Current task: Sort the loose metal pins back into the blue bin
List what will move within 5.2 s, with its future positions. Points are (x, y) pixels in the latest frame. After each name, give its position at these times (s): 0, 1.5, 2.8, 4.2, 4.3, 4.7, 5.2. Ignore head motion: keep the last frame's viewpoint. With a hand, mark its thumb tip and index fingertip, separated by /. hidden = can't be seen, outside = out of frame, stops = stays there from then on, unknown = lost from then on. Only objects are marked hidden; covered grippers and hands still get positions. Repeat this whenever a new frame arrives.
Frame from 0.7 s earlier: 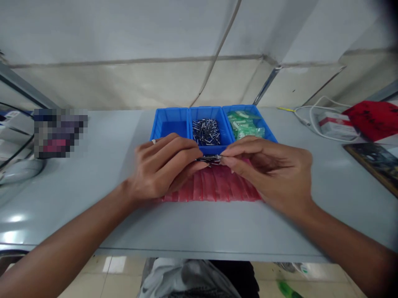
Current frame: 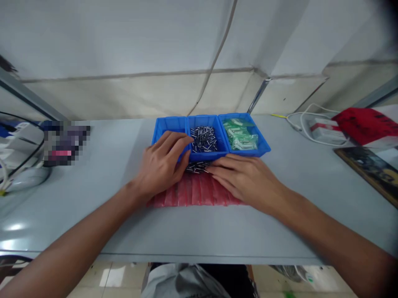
left hand: (188, 152)/(193, 141) (194, 165)/(199, 165) (191, 158)/(191, 161) (199, 166)/(199, 163) (199, 165)/(199, 162) (200, 168)/(200, 165) (198, 166)/(195, 166)
right hand: (218, 173)/(205, 172) (223, 164)/(225, 161) (212, 180)/(197, 177) (220, 163)/(216, 156) (220, 163)/(216, 156) (221, 163)/(223, 155) (223, 164)/(224, 156)

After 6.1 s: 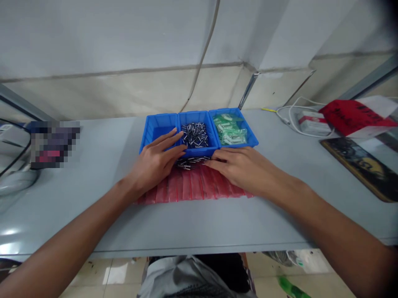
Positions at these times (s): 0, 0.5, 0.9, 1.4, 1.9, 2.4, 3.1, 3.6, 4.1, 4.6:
small metal pin: hidden hidden hidden hidden hidden hidden hidden (195, 162) (196, 161) (197, 130)
left hand: (181, 155)/(188, 149) (194, 170)/(196, 159) (185, 162)/(190, 162) (184, 164)/(185, 162) (186, 166)/(188, 164) (171, 157)/(176, 161) (171, 150)/(171, 158) (186, 165)/(188, 164) (189, 164)/(188, 162) (168, 154)/(171, 161)
right hand: (221, 165)/(205, 165) (209, 159)/(213, 158) (211, 161)/(210, 155) (210, 164)/(208, 158) (209, 165)/(209, 159) (221, 143)/(219, 120) (196, 172)/(187, 173) (205, 164)/(200, 161) (208, 161)/(206, 157) (221, 142)/(216, 126)

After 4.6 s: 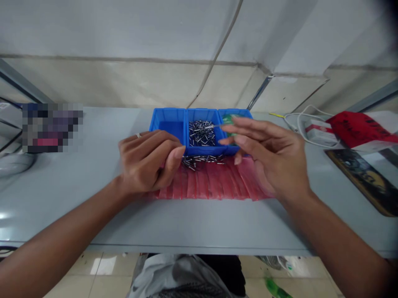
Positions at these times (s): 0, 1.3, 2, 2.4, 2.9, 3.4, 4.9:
left hand: (179, 149)/(181, 157) (197, 161)/(197, 157) (193, 163)/(193, 158) (191, 158)/(189, 156) (183, 145)/(187, 143) (187, 150)/(191, 146) (187, 157)/(179, 163)
right hand: (235, 141)/(232, 124) (223, 154)/(221, 151) (222, 157)/(223, 155) (224, 157)/(227, 148) (218, 167)/(206, 163) unknown

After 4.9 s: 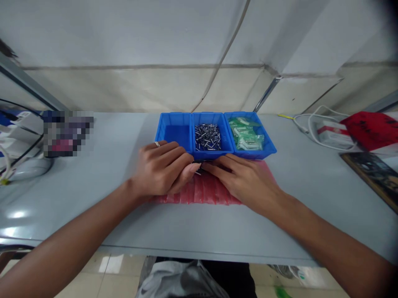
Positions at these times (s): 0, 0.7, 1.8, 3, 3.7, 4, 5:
left hand: (195, 162)/(187, 168) (200, 164)/(203, 161) (194, 155)/(201, 145) (197, 156)/(204, 148) (200, 162)/(202, 161) (204, 165)/(201, 167) (200, 163)/(205, 156)
right hand: (219, 173)/(203, 165) (224, 165)/(218, 159) (224, 172)/(212, 169) (224, 171)/(213, 166) (229, 166)/(227, 161) (226, 168)/(224, 165) (225, 165)/(214, 164)

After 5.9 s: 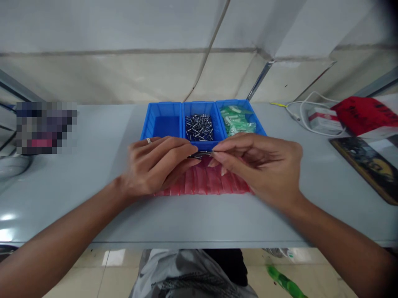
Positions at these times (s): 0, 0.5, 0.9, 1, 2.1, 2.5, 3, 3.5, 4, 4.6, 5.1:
small metal pin: hidden hidden hidden hidden (202, 149) (204, 147) (205, 151) (202, 135) hidden hidden hidden
left hand: (192, 157)/(192, 155) (192, 158)/(184, 162) (180, 147)/(174, 157) (182, 144)/(179, 149) (194, 154)/(200, 145) (191, 151)/(192, 150) (193, 155)/(192, 153) (183, 157)/(180, 153) (182, 144)/(181, 148) (193, 156)/(197, 151) (185, 149)/(189, 150)
right hand: (216, 156)/(215, 149) (215, 155)/(215, 150) (212, 160)/(197, 154) (203, 172)/(187, 168) (216, 152)/(206, 153) (217, 150)/(211, 148) (218, 154)/(219, 149) (225, 145)/(225, 134) (210, 163)/(198, 165) (215, 153)/(206, 154) (218, 156)/(216, 145)

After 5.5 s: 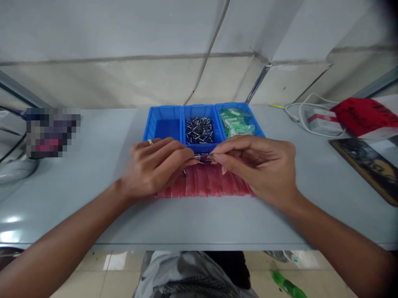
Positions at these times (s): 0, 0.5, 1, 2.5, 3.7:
left hand: (194, 162)/(189, 159) (183, 152)/(177, 160) (182, 151)/(175, 162) (186, 160)/(177, 168) (194, 163)/(196, 156)
right hand: (216, 160)/(216, 155) (217, 162)/(205, 159) (213, 164)/(204, 163) (219, 152)/(216, 146) (208, 166)/(197, 165)

